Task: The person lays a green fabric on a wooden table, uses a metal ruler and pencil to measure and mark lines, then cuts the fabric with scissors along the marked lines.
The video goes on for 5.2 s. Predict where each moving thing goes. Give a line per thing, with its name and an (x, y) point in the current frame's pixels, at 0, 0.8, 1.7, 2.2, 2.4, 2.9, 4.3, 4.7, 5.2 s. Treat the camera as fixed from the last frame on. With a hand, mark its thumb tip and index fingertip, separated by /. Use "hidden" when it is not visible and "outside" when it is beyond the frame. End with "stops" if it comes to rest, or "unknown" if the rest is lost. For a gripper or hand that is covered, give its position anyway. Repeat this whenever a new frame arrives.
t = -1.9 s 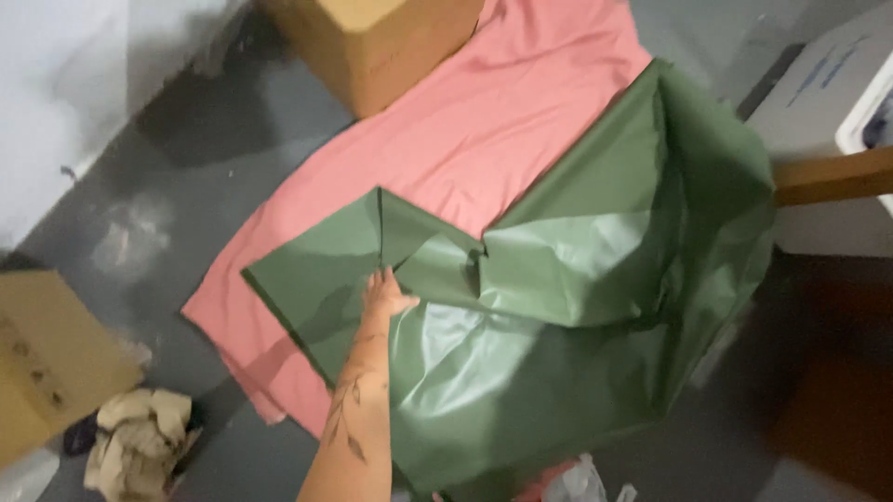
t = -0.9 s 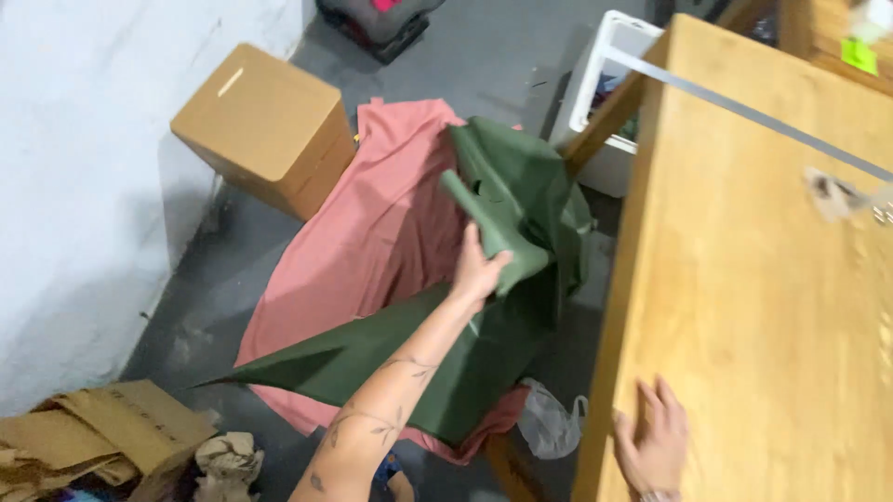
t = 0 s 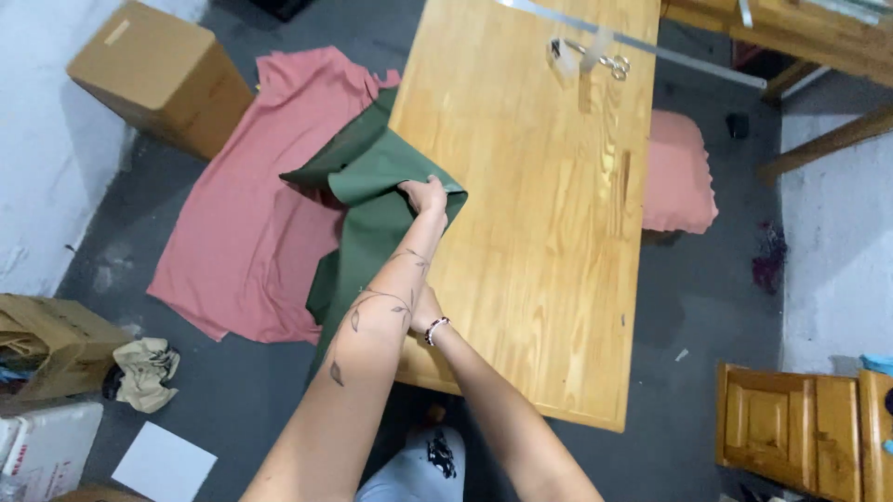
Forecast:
green fabric sheet: (370, 216) (368, 299) (392, 266) (395, 224) (400, 206) (401, 204) (396, 217) (393, 219) (400, 237)
long metal ruler: (628, 42) (628, 42) (628, 42) (628, 42) (628, 42) (628, 42) (573, 12) (552, 11) (552, 11)
clear tape roll: (596, 52) (596, 52) (596, 52) (592, 10) outside stops
small clear plastic box: (561, 57) (561, 57) (561, 57) (561, 57) (561, 57) (567, 61) outside stops
left hand: (434, 184)/(410, 191) (451, 209)/(426, 214) (444, 209)/(427, 220) (439, 198)/(415, 223) (439, 187)/(418, 216) (441, 179)/(420, 227) (439, 187)/(413, 223) (438, 192)/(412, 226) (431, 200)/(415, 225)
right hand: (413, 334)/(419, 326) (523, 310)/(515, 310) (590, 110)/(608, 80) (568, 26)/(576, 16) (561, 16)/(576, 8) (566, 56)/(569, 45) (547, 52)/(546, 29) (564, 85)/(562, 71) (519, 91)/(515, 83)

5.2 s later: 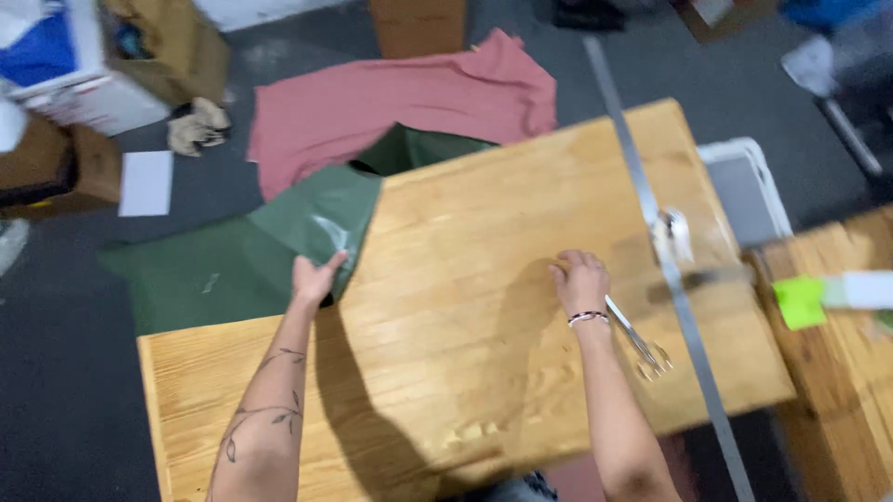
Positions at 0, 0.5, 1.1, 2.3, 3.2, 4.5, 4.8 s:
green fabric sheet: (286, 244) (313, 153) (273, 200) (292, 264) (361, 293) (371, 269) (368, 260)
left hand: (346, 250)/(326, 250) (301, 161)/(287, 154) (327, 231)/(304, 222) (203, 367)/(216, 353) (338, 420)/(332, 393) (394, 312)/(354, 276) (393, 310)/(354, 275)
right hand: (553, 267)/(559, 258) (396, 142)/(377, 120) (419, 123)/(403, 116) (573, 169)/(579, 175) (576, 231)/(590, 227) (564, 124)/(581, 140) (580, 124)/(587, 131)

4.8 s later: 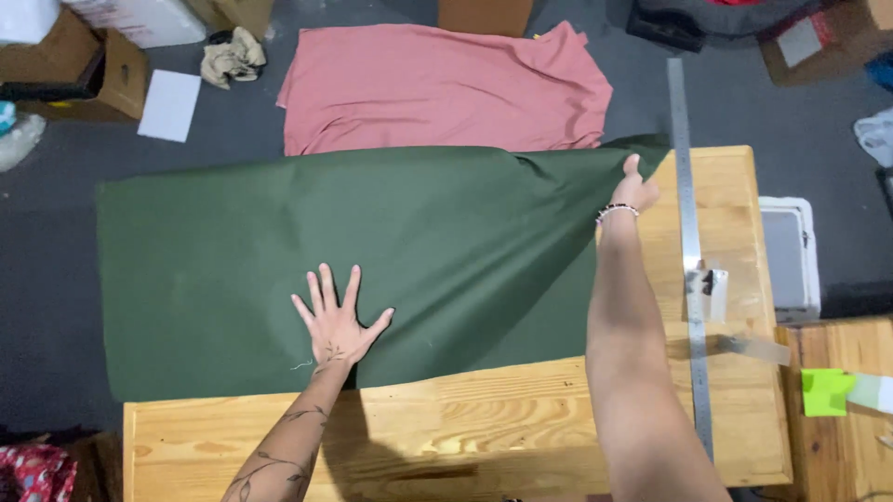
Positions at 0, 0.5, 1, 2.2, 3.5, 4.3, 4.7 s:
green fabric sheet: (377, 258) (369, 275) (369, 264) (354, 283) stops
long metal ruler: (694, 286) (694, 286) (694, 286) (701, 349) (635, 331) (340, 352) (341, 365)
left hand: (392, 315)/(358, 269) (258, 191)/(216, 167) (253, 199)/(215, 183) (458, 323)/(450, 283) (441, 372)/(439, 338) (414, 421)/(419, 397) (359, 398)/(356, 376)
right hand: (632, 157)/(637, 166) (626, 167)/(635, 177) (625, 148)/(651, 159) (701, 408)/(722, 413) (660, 443)/(660, 424) (405, 355)/(395, 349) (419, 370)/(406, 363)

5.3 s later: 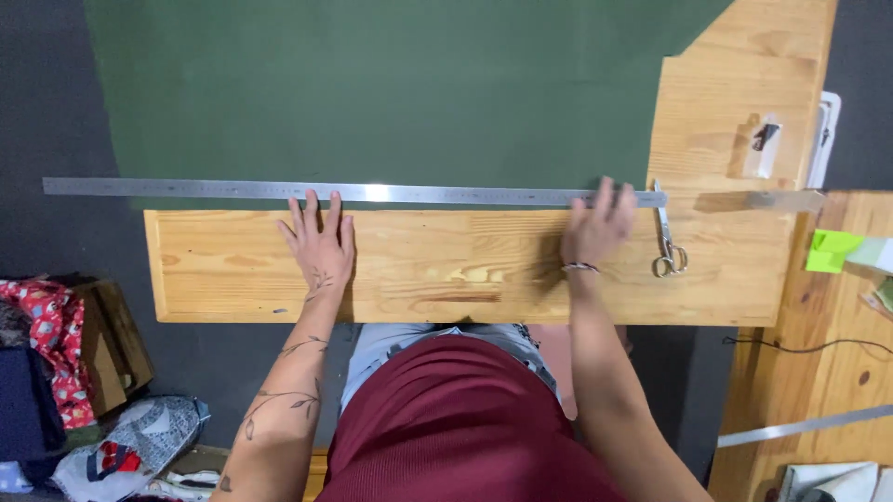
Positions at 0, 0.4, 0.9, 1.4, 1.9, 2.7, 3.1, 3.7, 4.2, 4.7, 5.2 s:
long metal ruler: (356, 192) (362, 193) (364, 195) (358, 203) (353, 204) (371, 207) (363, 206) (364, 205) (369, 204) (368, 207) (405, 229)
metal scissors: (666, 234) (680, 229) (704, 236) stops
left hand: (348, 216)/(338, 192) (348, 216)/(340, 193) (349, 217)/(342, 195) (349, 223)/(339, 200) (341, 225)/(331, 205) (346, 228)/(335, 204) (348, 226)/(338, 205) (346, 226)/(337, 206) (343, 226)/(334, 205) (345, 229)/(338, 202) (389, 228)/(392, 214)
right hand: (571, 196)/(602, 178) (608, 207)/(640, 183) (604, 210)/(618, 182) (600, 214)/(603, 190) (596, 210)/(595, 190) (603, 218)/(603, 197) (602, 215)/(602, 195) (601, 214)/(602, 194) (604, 217)/(601, 197) (604, 220)/(605, 210) (555, 198)/(566, 180)

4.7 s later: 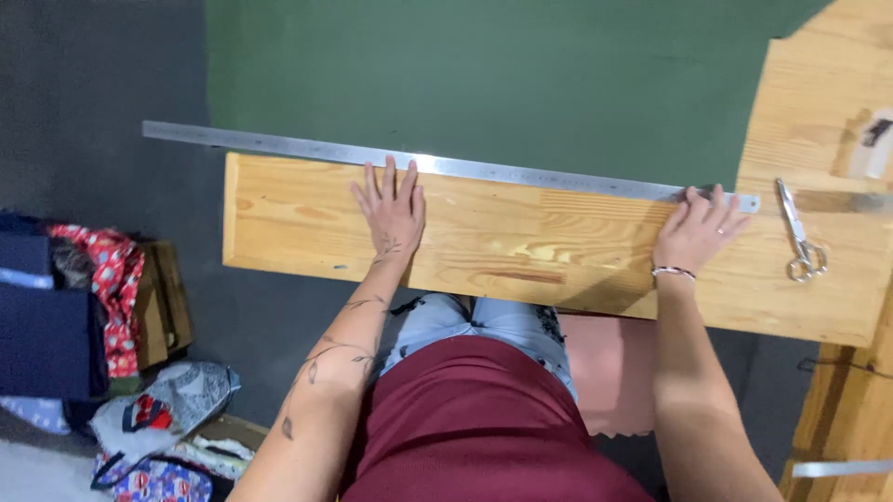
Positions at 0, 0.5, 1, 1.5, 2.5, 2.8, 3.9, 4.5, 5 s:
long metal ruler: (446, 166) (467, 186) (568, 178) (509, 154) (436, 55) (425, 24) (444, 8) stops
shorter metal ruler: (844, 470) (844, 470) (844, 470) (844, 470) (844, 470) (844, 470) outside outside (869, 303)
left hand: (419, 188)/(415, 161) (465, 191)/(469, 177) (591, 237)/(599, 223) (549, 162)/(550, 130) (479, 73)/(450, 35) (476, 77)/(455, 43) unknown
right hand: (691, 206)/(692, 196) (637, 180)/(652, 162) (637, 189)/(652, 166) (636, 190)/(650, 168) (596, 129)/(626, 103) (592, 45)/(617, 17) (825, 456)/(831, 487) (811, 491)/(822, 490) outside

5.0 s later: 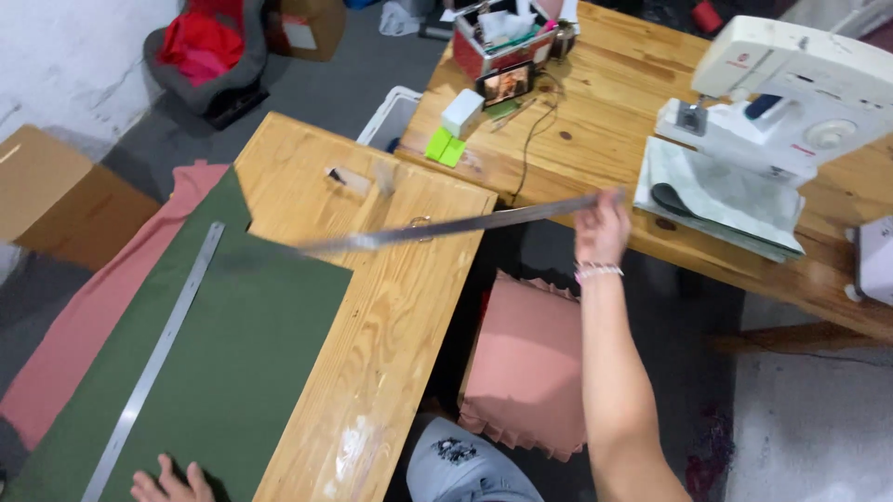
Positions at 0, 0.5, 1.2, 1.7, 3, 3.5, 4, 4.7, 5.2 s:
shorter metal ruler: (419, 231) (402, 333) (317, 277) (303, 298) (360, 288) (360, 280) (310, 277) (288, 281) (289, 278)
thin orange pencil: (512, 114) (512, 114) (512, 114) (512, 114) (512, 114) (507, 133) (407, 234) (378, 238) (380, 238)
left hand: (191, 455)/(160, 449) (189, 473)/(162, 463) (195, 473)/(163, 464) (231, 396)/(193, 391) (294, 284)/(263, 268) (292, 276)/(263, 266) (313, 284)/(258, 267) (321, 284)/(255, 267) (322, 284)/(255, 268)
right hand: (601, 194)/(604, 196) (381, 140)/(375, 154) (250, 267)/(243, 251) (298, 316)/(286, 294) (477, 175)/(471, 165) (489, 147)/(485, 141) (393, 232)/(390, 240) (366, 246)/(368, 246) (370, 246)/(372, 245)

